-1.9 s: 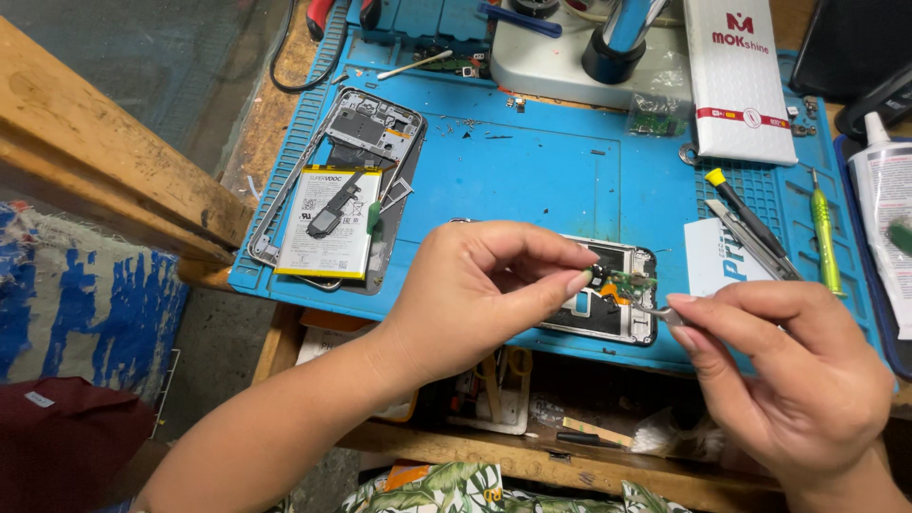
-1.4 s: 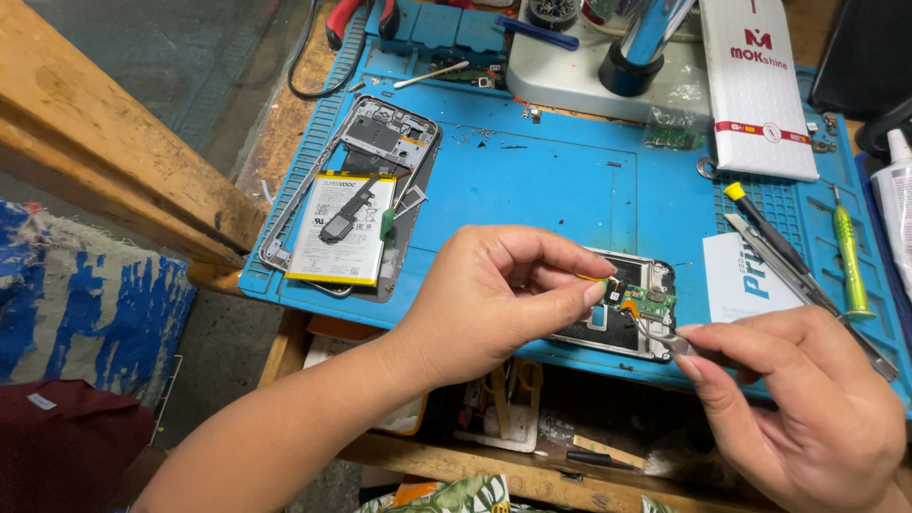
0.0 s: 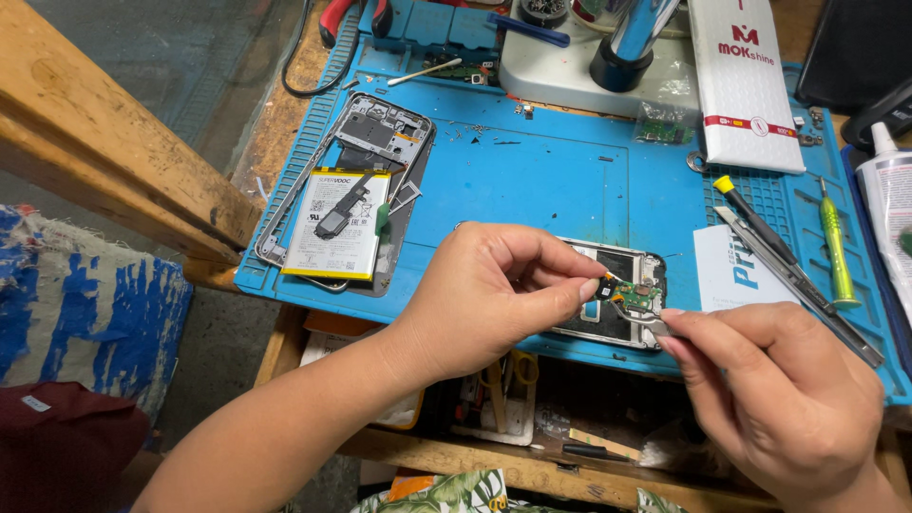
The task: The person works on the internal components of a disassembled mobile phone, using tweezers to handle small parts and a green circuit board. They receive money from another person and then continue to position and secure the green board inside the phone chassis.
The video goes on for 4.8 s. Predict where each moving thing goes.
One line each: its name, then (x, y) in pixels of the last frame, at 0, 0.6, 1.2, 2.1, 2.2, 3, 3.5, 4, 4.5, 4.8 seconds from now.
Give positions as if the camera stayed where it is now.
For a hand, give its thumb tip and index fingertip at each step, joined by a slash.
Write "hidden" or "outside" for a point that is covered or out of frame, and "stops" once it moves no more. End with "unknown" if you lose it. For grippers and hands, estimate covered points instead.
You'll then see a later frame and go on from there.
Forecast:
small green circuit board: (631, 295) (633, 293) (632, 297) (644, 311) (650, 313) (605, 231) (552, 188) (531, 156) (526, 154) (511, 156)
curved metal tweezers: (657, 325) (654, 325) (659, 321) (683, 305) (689, 298) (671, 310) (674, 322) (662, 322) (679, 309) (671, 295)
orange flex cable: (614, 295) (618, 298) (613, 281) (591, 272) (596, 272) (573, 269) stops
left hand: (582, 289)/(598, 275) (583, 288)/(595, 274) (582, 291)/(598, 276) (590, 300)/(606, 265) (594, 300)/(615, 255) (557, 233)/(563, 190) (513, 193)/(515, 158) (499, 141)/(497, 130) (510, 137)/(509, 121) (589, 288)/(616, 266)
right hand: (670, 338)/(678, 309) (665, 330)/(675, 308) (672, 335)/(678, 301) (701, 317)/(707, 294) (707, 317)/(717, 293) (690, 333)/(686, 304) (670, 337)/(669, 288) (679, 336)/(649, 287) (685, 323)/(677, 287) (684, 315)/(677, 283)

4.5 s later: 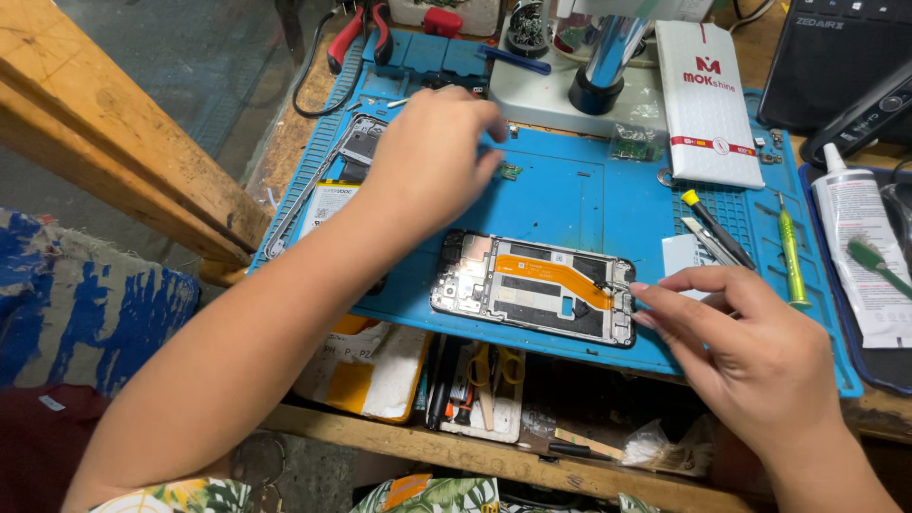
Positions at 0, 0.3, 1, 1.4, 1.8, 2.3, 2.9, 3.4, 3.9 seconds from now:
curved metal tweezers: (633, 296) (626, 285) (660, 245) (718, 290) stops
clear zip plastic bag: (636, 131) (636, 131) (636, 131) (636, 131) (636, 128) (594, 134) (509, 135) (579, 167) (619, 193)
small green circuit board: (631, 150) (631, 150) (631, 150) (631, 150) (631, 146) (562, 147) (499, 188) (568, 215) hidden
left hand: (494, 157)/(494, 143) (566, 290)/(589, 270) (531, 200)/(520, 195) (524, 196)/(512, 193) (526, 198)/(514, 193) (540, 211)/(522, 144) (515, 186)/(511, 176) (522, 185)/(528, 190) (551, 217)/(535, 179)
right hand: (652, 322)/(642, 288) (652, 315)/(643, 285) (681, 279)/(667, 253) (650, 115)/(645, 74) (665, 108)/(664, 100) (672, 117)/(681, 110) (640, 189)/(634, 121) (687, 189)/(681, 171) (660, 213)/(665, 180)

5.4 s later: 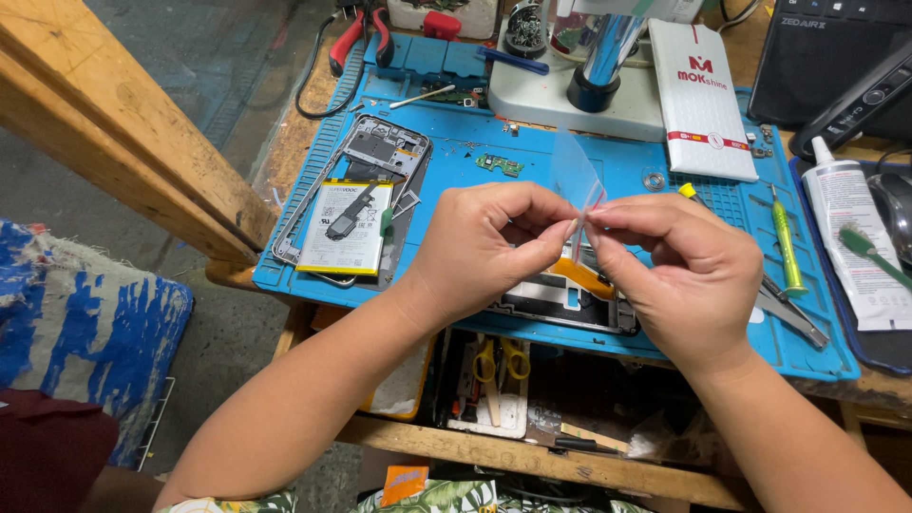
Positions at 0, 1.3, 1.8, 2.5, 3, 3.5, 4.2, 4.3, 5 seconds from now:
clear zip plastic bag: (577, 178) (534, 194) (563, 185) (624, 202) (635, 226) (580, 127) (777, 60) (760, 39) (680, 87)
small green circuit board: hidden hidden hidden (595, 217) (593, 226) (723, 150) (760, 99) (745, 65) (685, 166)
left hand: (571, 229)/(572, 221) (571, 247)/(559, 238) (569, 249)/(561, 232) (562, 223)/(563, 209) (568, 230)/(568, 221) (513, 160)/(501, 161) (520, 156)/(522, 142) (517, 146)/(518, 139) (550, 199)/(557, 157)
right hand: (599, 241)/(602, 220) (581, 256)/(587, 237) (618, 237)/(600, 206) (652, 220)/(633, 209) (616, 251)/(610, 228) (768, 152)/(756, 145) (793, 82)/(792, 85) (784, 50)/(781, 55) (728, 182)/(734, 163)

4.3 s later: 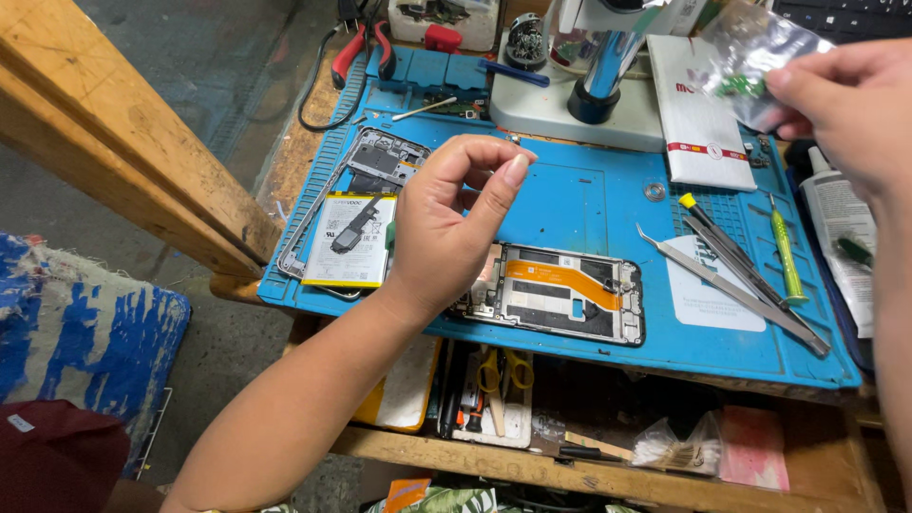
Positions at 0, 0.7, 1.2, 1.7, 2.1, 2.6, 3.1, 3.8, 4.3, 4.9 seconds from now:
clear zip plastic bag: (755, 64) (677, 113) stops
small green circuit board: (741, 87) (684, 186) (659, 256) (655, 273) (622, 287) (595, 230) (597, 229) (591, 231) (596, 233) (608, 256)
left hand: (522, 167)/(523, 161) (554, 219)/(561, 178) (575, 292)/(591, 272) (607, 303)/(614, 268) (600, 302)/(605, 282) (575, 251)/(575, 238) (577, 251)/(577, 241) (573, 252)/(573, 241) (575, 254)/(575, 244) (585, 275)/(586, 260)
right hand: (778, 73)/(775, 78) (726, 202)/(732, 183) (692, 255)/(690, 241) (688, 262)/(681, 249) (648, 285)/(641, 259) (636, 338)/(629, 316) (669, 313)/(652, 292) (614, 304)/(616, 288) (611, 302)/(618, 288) (643, 283)/(632, 272)

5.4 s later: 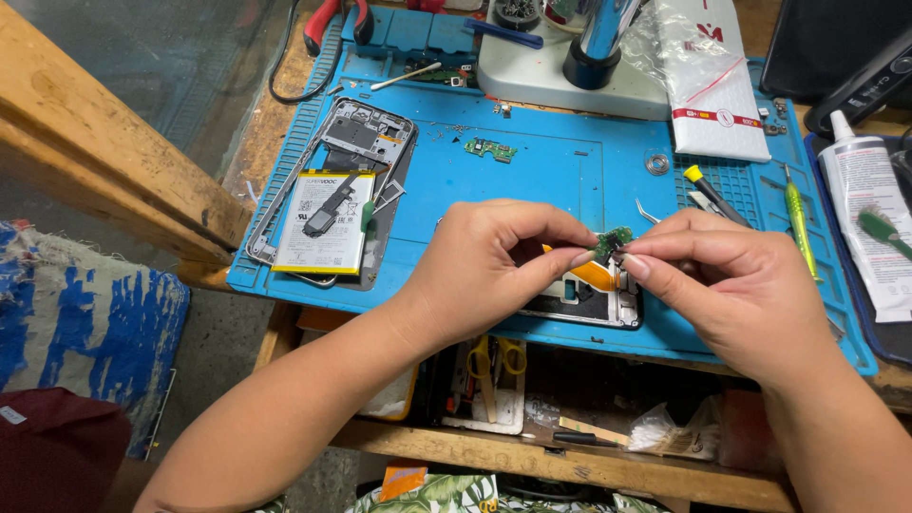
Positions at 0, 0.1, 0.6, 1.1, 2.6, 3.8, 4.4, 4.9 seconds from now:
small green circuit board: (611, 244) (613, 248) (616, 257) (612, 251) (609, 255) (609, 260) (599, 267) (596, 266)
left hand: (582, 258)/(588, 241) (579, 262)/(591, 242) (583, 268)/(593, 251) (579, 263)/(589, 244) (592, 273)/(602, 243) (587, 267)/(593, 255) (586, 260)/(591, 252) (582, 254)/(590, 244)

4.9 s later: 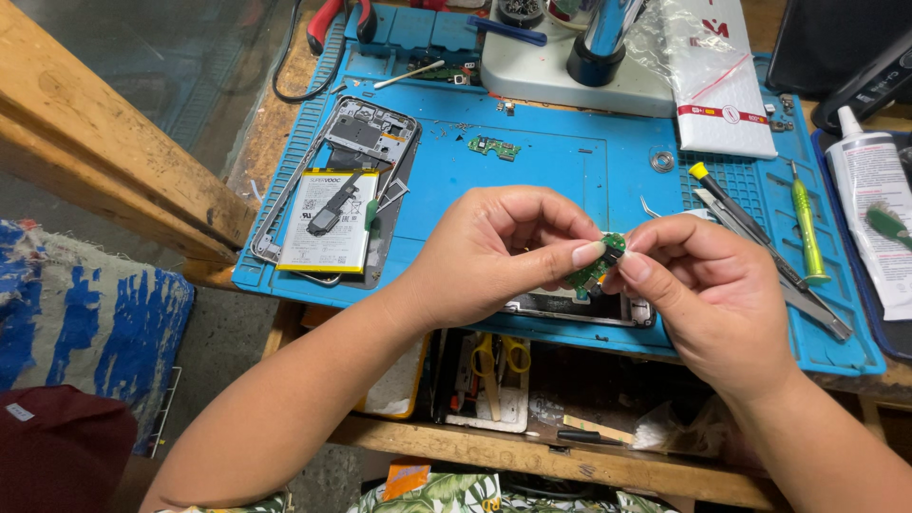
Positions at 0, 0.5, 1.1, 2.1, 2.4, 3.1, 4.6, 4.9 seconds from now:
small green circuit board: (598, 264) (598, 260) (601, 259) (601, 256) (602, 261) (598, 257) (583, 217) (593, 222)
left hand: (584, 252)/(592, 242) (584, 249)/(586, 242) (587, 249)/(599, 241) (586, 252)/(590, 252) (587, 260)/(591, 256) (586, 255)/(588, 251) (563, 218)/(574, 209) (570, 231)/(584, 213)
right hand: (635, 265)/(630, 253) (630, 271)/(630, 256) (626, 280)/(623, 256) (645, 266)/(657, 231) (632, 261)/(640, 238) (699, 244)/(731, 216) (630, 286)/(623, 266) (648, 266)/(642, 245)

